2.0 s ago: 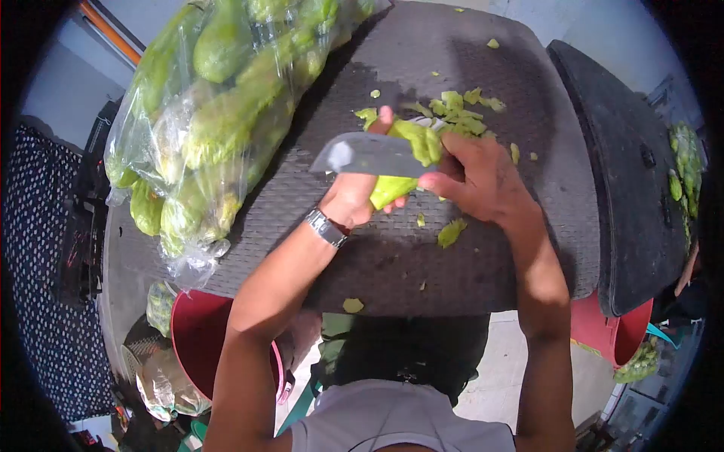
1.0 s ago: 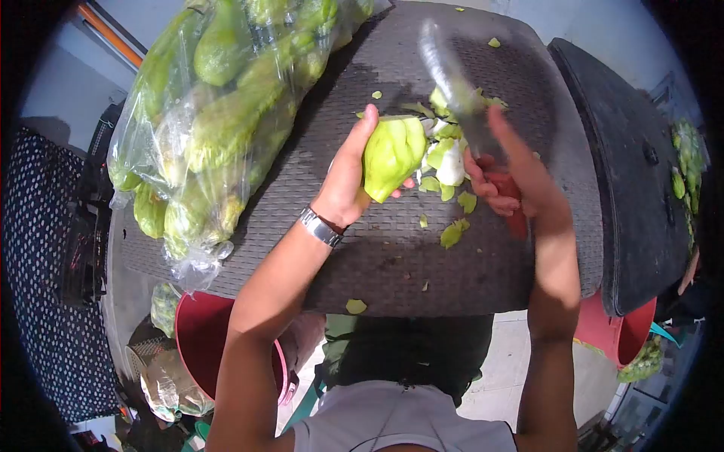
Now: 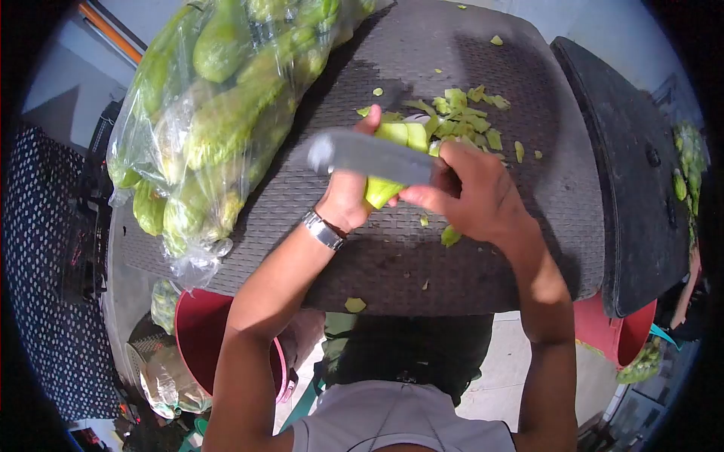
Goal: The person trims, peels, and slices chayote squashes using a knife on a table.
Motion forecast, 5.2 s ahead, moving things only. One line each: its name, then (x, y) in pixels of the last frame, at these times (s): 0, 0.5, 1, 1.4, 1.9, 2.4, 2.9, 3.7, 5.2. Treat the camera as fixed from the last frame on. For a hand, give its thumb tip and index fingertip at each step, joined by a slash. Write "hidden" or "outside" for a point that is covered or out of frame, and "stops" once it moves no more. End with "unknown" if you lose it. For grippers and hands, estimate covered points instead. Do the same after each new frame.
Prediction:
partly peeled chayote: (395, 153) (384, 149) (395, 155) (403, 183) (348, 164) (345, 157) (356, 161) (350, 164) (395, 187)
large knife with red handle: (390, 159) (422, 122) (428, 121) (496, 97) (329, 62) (322, 60) (340, 61) (334, 66) (409, 67)
pile of chayote peels: (459, 119) (459, 119) (459, 119) (459, 119) (459, 119) (437, 147) (445, 55) (449, 63) (459, 67)
left hand: (366, 108)/(416, 135) (349, 101)/(404, 124) (359, 107)/(398, 127) (388, 155)/(436, 166) (349, 174)/(373, 137) (344, 155)/(367, 130) (360, 159)/(378, 135) (343, 156)/(372, 143) (380, 148)/(424, 168)
right hand: (410, 193)/(446, 180) (453, 131)/(416, 171) (443, 139)/(433, 159) (492, 109)/(481, 105) (376, 295)/(363, 272) (434, 253)/(413, 227) (444, 70)/(435, 55) (469, 78)/(459, 67) (385, 99)/(379, 120)

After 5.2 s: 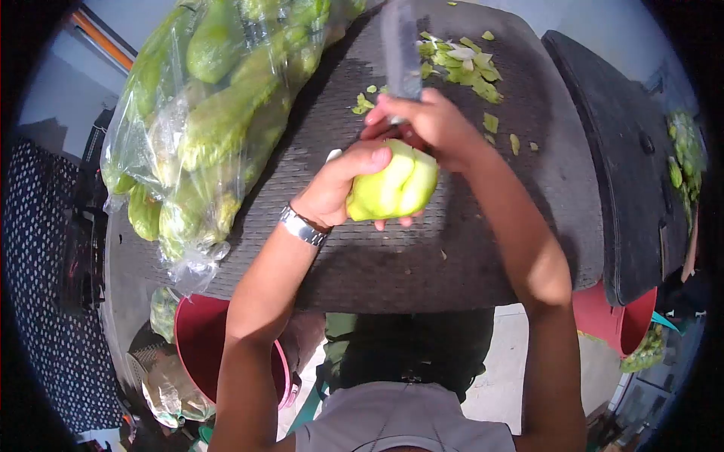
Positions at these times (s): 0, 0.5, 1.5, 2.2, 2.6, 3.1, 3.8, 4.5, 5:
partly peeled chayote: (394, 181) (373, 130) (386, 151) (377, 136) (373, 136) (373, 140) (375, 151) (385, 147) (376, 145)
large knife with red handle: (403, 62) (450, 46) (379, 116) (358, 170) (367, 156) (362, 151) (394, 114) (386, 148) (426, 82)
left hand: (377, 141)/(422, 162) (328, 88)/(380, 97) (358, 114)/(398, 115) (345, 108)/(394, 118) (340, 106)/(382, 112) (345, 101)/(382, 109) (348, 108)/(391, 116) (355, 110)/(394, 117) (351, 103)/(393, 115)
right hand: (379, 94)/(374, 116) (435, 88)/(446, 115) (406, 162)/(447, 153) (382, 212)/(424, 173) (392, 187)/(436, 162) (396, 178)/(434, 164) (426, 152)/(461, 146) (419, 170)/(454, 150) (443, 118)/(476, 132)

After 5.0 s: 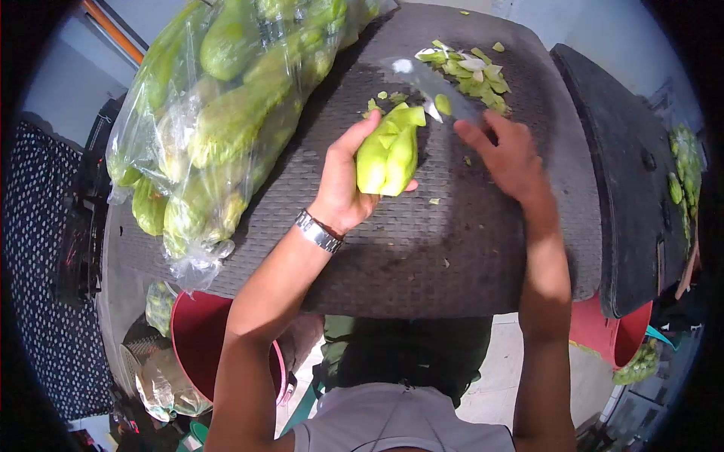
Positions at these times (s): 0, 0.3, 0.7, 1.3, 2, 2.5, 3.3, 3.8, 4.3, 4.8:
large knife with red handle: (439, 93) (437, 100) (365, 173) (366, 180) (367, 179) (381, 157) (462, 78) (361, 179) (417, 113) (365, 164)
right hand: (454, 129)/(485, 144) (449, 131)/(482, 148) (390, 204)/(432, 184) (391, 209)/(434, 183) (397, 207)/(439, 188) (418, 185)/(454, 172) (477, 123)/(488, 151) (388, 209)/(426, 182) (434, 146)/(466, 152) (396, 198)/(433, 183)

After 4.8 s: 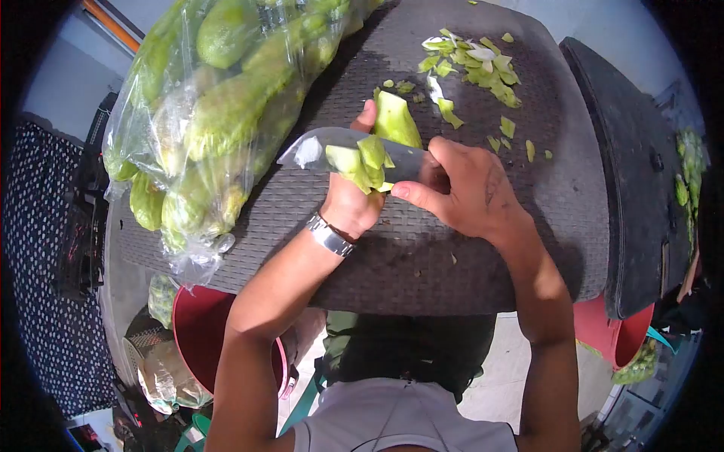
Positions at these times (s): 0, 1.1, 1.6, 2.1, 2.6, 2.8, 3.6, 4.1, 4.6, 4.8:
large knife with red handle: (371, 156) (384, 161) (426, 100) (364, 180) (440, 89) (406, 108) (443, 84) (368, 174) (421, 117) (458, 68)
right hand: (403, 192)/(442, 177) (411, 195)/(453, 174) (448, 143)/(480, 144) (389, 215)/(433, 174) (448, 133)/(482, 138) (433, 152)/(469, 152) (452, 130)/(483, 141) (398, 205)/(442, 182) (447, 147)/(483, 148) (478, 111)/(494, 145)

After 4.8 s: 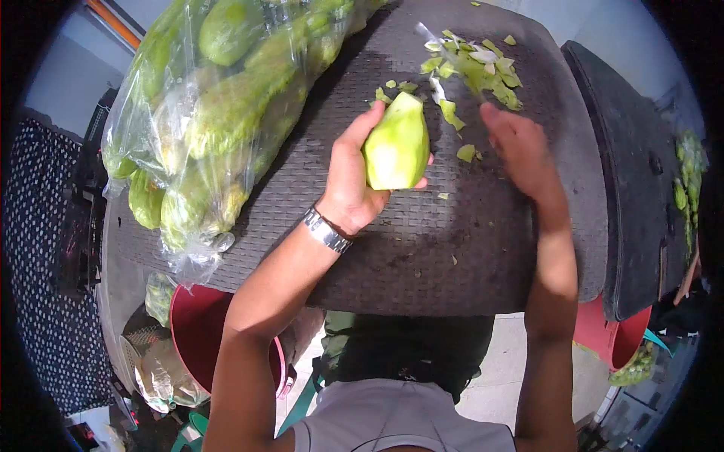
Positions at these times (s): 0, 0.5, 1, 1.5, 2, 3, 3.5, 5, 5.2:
large knife with red handle: (462, 70) (390, 117) (445, 89) (404, 125) (445, 76) (372, 173) (368, 177) (394, 131) (375, 165)
left hand: (374, 102)/(416, 118) (368, 105)/(397, 108) (386, 109)/(413, 120) (376, 115)/(405, 115) (372, 97)/(405, 111) (358, 104)/(414, 120) (363, 103)/(421, 129) (369, 107)/(413, 121) (373, 108)/(419, 120)
right hand: (481, 113)/(496, 147) (419, 161)/(452, 171) (456, 131)/(489, 144) (437, 162)/(475, 156) (473, 114)/(470, 142) (396, 203)/(439, 168) (390, 214)/(441, 182) (425, 171)/(467, 170) (403, 204)/(448, 186)

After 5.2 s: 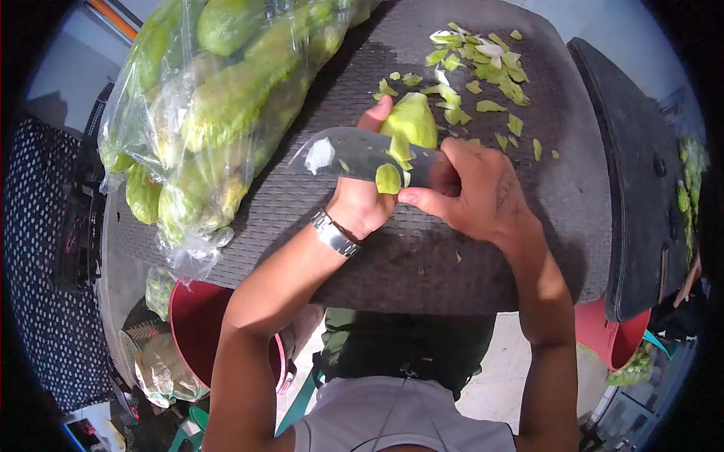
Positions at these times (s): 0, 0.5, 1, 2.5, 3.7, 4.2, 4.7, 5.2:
large knife with red handle: (379, 158) (466, 76) (377, 167) (389, 151) (375, 173) (415, 140) (442, 95) (377, 165)
left hand: (377, 100)/(425, 113) (384, 93)/(424, 115) (383, 99)/(432, 121) (378, 115)/(399, 101) (381, 98)/(426, 122) (373, 91)/(406, 105) (373, 95)/(413, 109) (386, 106)/(431, 128)
right hand: (408, 199)/(454, 181) (466, 126)/(499, 139) (405, 204)/(453, 184) (418, 182)/(465, 173) (398, 216)/(444, 178) (445, 172)/(486, 161) (462, 136)/(493, 150) (406, 199)/(453, 182)

